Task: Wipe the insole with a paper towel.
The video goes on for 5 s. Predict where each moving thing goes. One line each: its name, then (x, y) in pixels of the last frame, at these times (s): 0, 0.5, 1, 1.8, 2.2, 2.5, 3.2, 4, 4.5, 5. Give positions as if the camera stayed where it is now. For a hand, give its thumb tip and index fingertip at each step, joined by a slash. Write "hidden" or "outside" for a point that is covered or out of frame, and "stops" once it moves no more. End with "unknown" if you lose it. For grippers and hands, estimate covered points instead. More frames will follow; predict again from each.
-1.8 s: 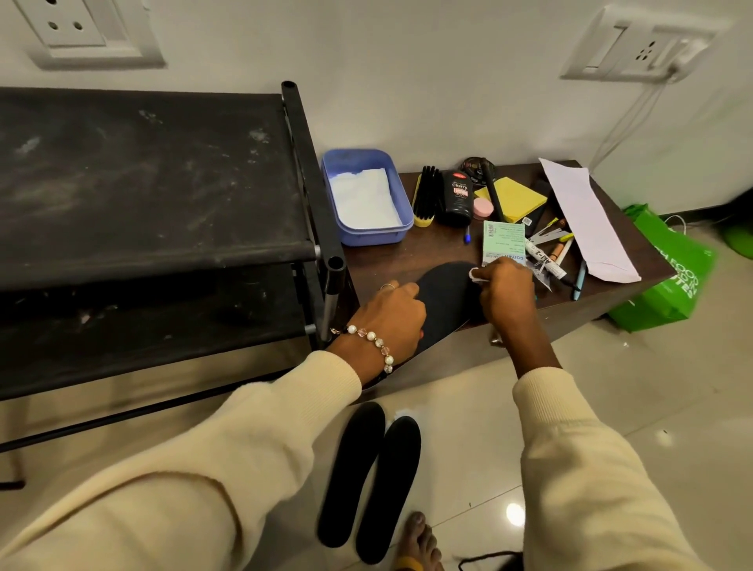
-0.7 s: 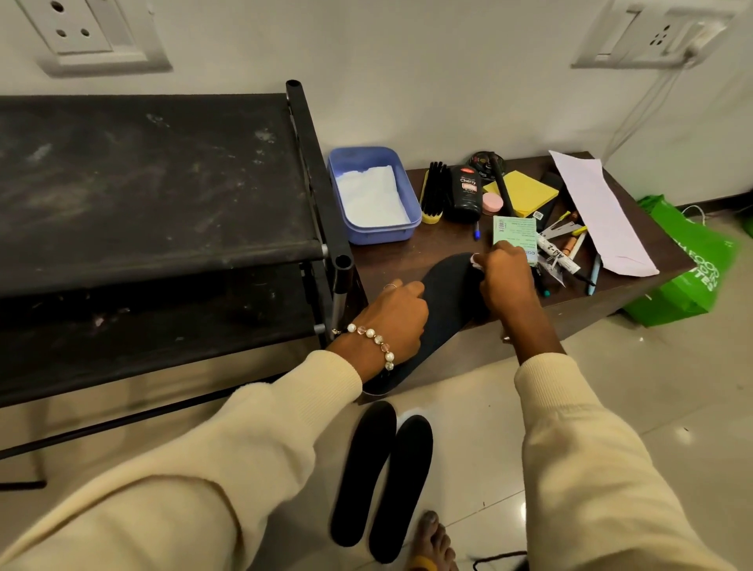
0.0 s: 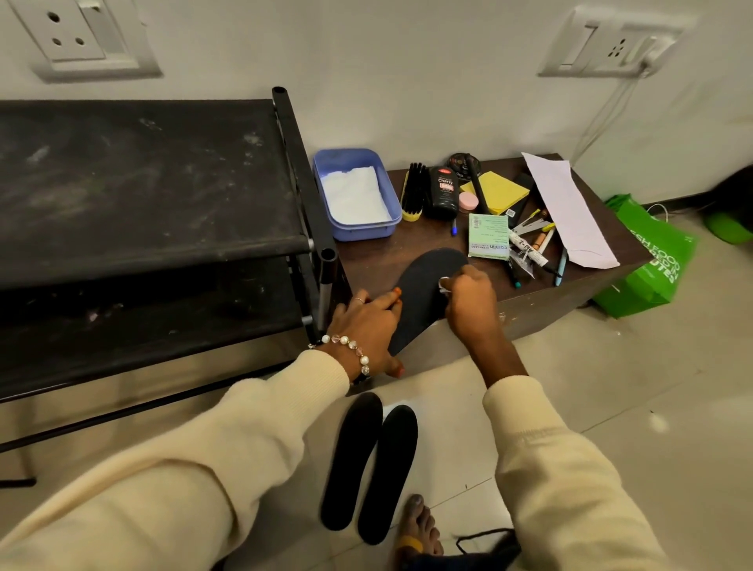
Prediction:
plain black insole: (414, 300) (417, 307) (415, 317) (412, 350) (147, 552) hidden outside outside outside outside
white paper towel: (433, 284) (429, 302) (422, 303) (461, 396) outside outside outside outside outside outside
left hand: (403, 367)/(402, 293) (393, 359)/(369, 285) (391, 371)/(351, 285) (403, 391)/(329, 303) (250, 561)/(31, 438) unknown

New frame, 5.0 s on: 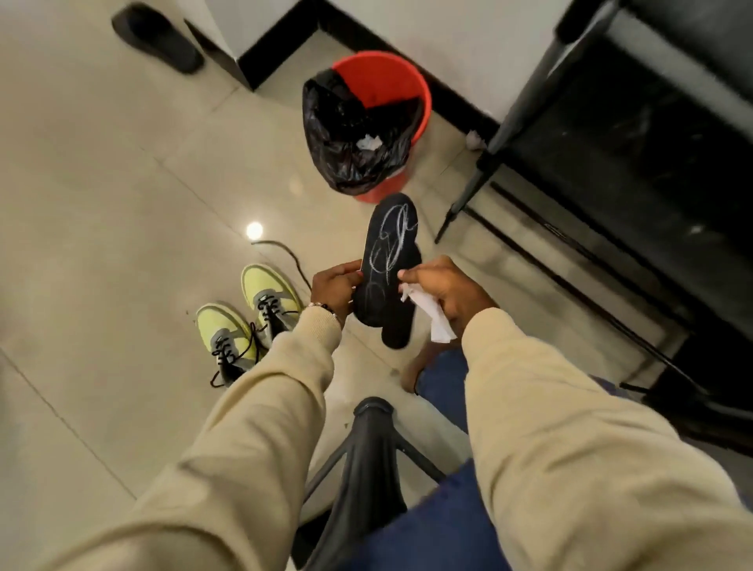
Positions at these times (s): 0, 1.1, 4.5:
black insole with white scribbles: (385, 260) outside outside
white paper towel: (429, 311) outside outside
left hand: (362, 282)/(368, 267) outside outside
right hand: (390, 276)/(399, 282) outside outside

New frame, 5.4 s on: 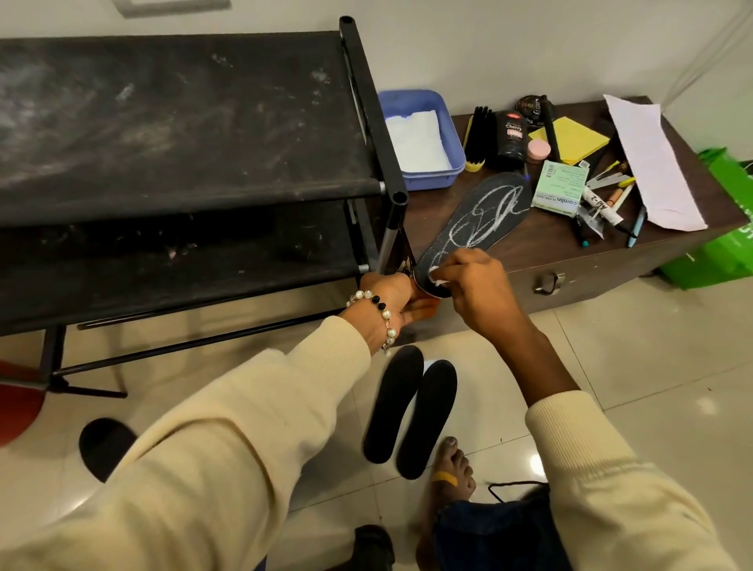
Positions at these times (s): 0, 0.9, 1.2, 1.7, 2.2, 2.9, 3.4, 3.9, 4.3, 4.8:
white paper towel: (435, 276) (422, 276) (417, 274) (423, 264) (429, 278) (460, 275) (437, 273) (454, 258) (429, 262) (442, 250)
left hand: (416, 294)/(427, 291) (428, 292)/(426, 290) (426, 291)/(422, 290) (424, 291)/(421, 289) (428, 296)/(424, 294) (423, 280)/(425, 293) stops
right hand: (450, 286)/(434, 277) (438, 287)/(422, 283) (434, 280)/(419, 275) (423, 270)/(416, 266) (451, 270)/(440, 265) (463, 275)/(450, 260) (445, 273)/(432, 259) (460, 265)/(453, 244) (440, 265)/(428, 251) (459, 256)/(443, 246)

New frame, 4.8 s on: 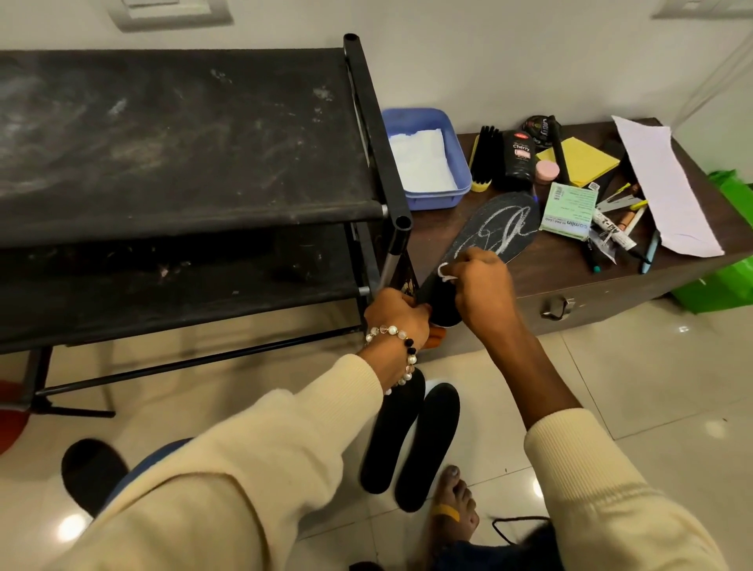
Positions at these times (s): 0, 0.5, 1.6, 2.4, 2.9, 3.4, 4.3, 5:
white paper towel: (445, 272) (425, 277) (482, 287) (480, 284) (482, 281) (450, 285) (445, 264) (451, 271)
left hand: (424, 306)/(423, 309) (426, 302)/(427, 307) (459, 312)/(425, 273) (456, 314)/(415, 272) (456, 314)/(417, 276) (454, 314)/(416, 275) (456, 317)/(415, 280) (457, 316)/(413, 280)
right hand: (463, 279)/(447, 268) (440, 286)/(425, 271) (478, 288)/(464, 276) (484, 287)/(473, 277) (490, 284)/(478, 271) (458, 287)/(445, 274) (459, 272)/(452, 260) (467, 276)/(450, 261)

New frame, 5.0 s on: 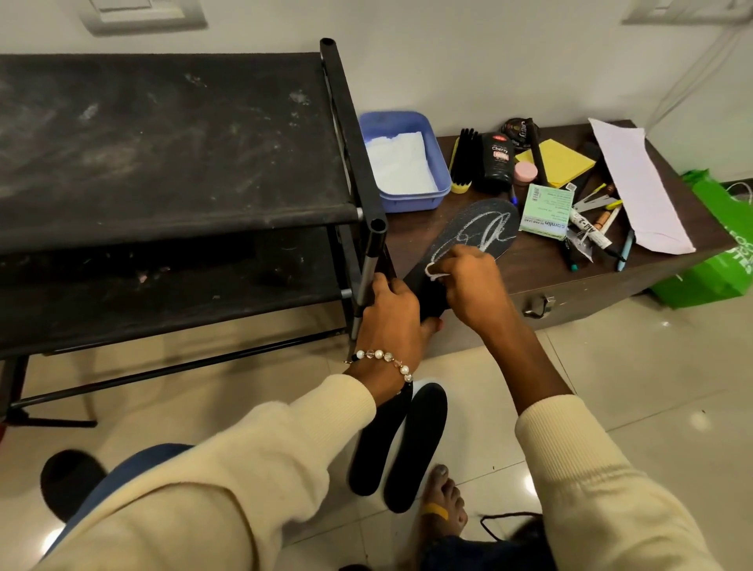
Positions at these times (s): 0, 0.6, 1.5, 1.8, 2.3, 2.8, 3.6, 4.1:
white paper towel: (434, 273) (428, 299) (458, 282) (436, 285) (453, 270) (430, 272) (413, 269) (446, 269)
left hand: (439, 317)/(396, 282) (439, 313)/(397, 284) (434, 306)/(408, 276) (433, 307)/(409, 285) stops
right hand: (450, 278)/(432, 263) (442, 304)/(423, 294) (469, 286)/(453, 272) (451, 285)/(435, 271) (467, 273)/(453, 268) (441, 272)/(432, 268) (426, 271)/(413, 258) (460, 273)/(445, 260)

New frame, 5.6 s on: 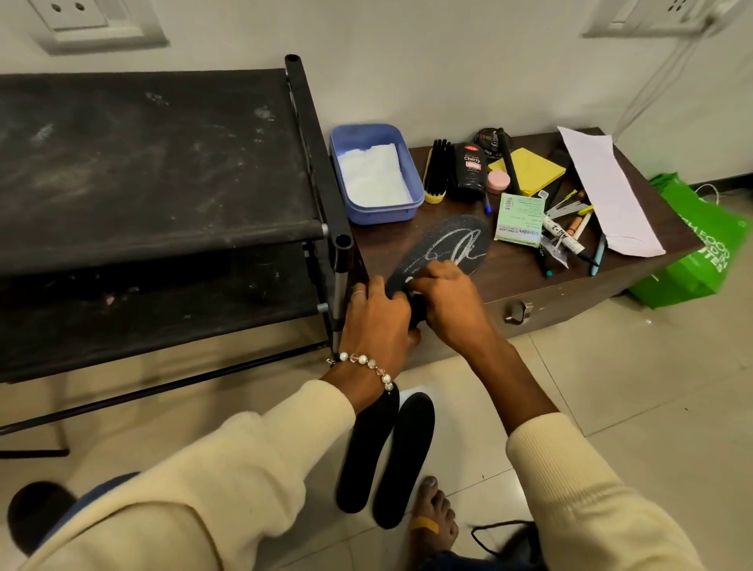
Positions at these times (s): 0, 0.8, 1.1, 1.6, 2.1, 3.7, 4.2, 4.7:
white paper towel: (411, 285) (412, 272) (394, 272) (408, 267) (426, 281) hidden hidden (403, 267)
right hand: (430, 295)/(411, 291) (434, 277)/(415, 270) (412, 275)/(395, 270) (427, 271)/(413, 266) (439, 287)/(425, 281) unknown

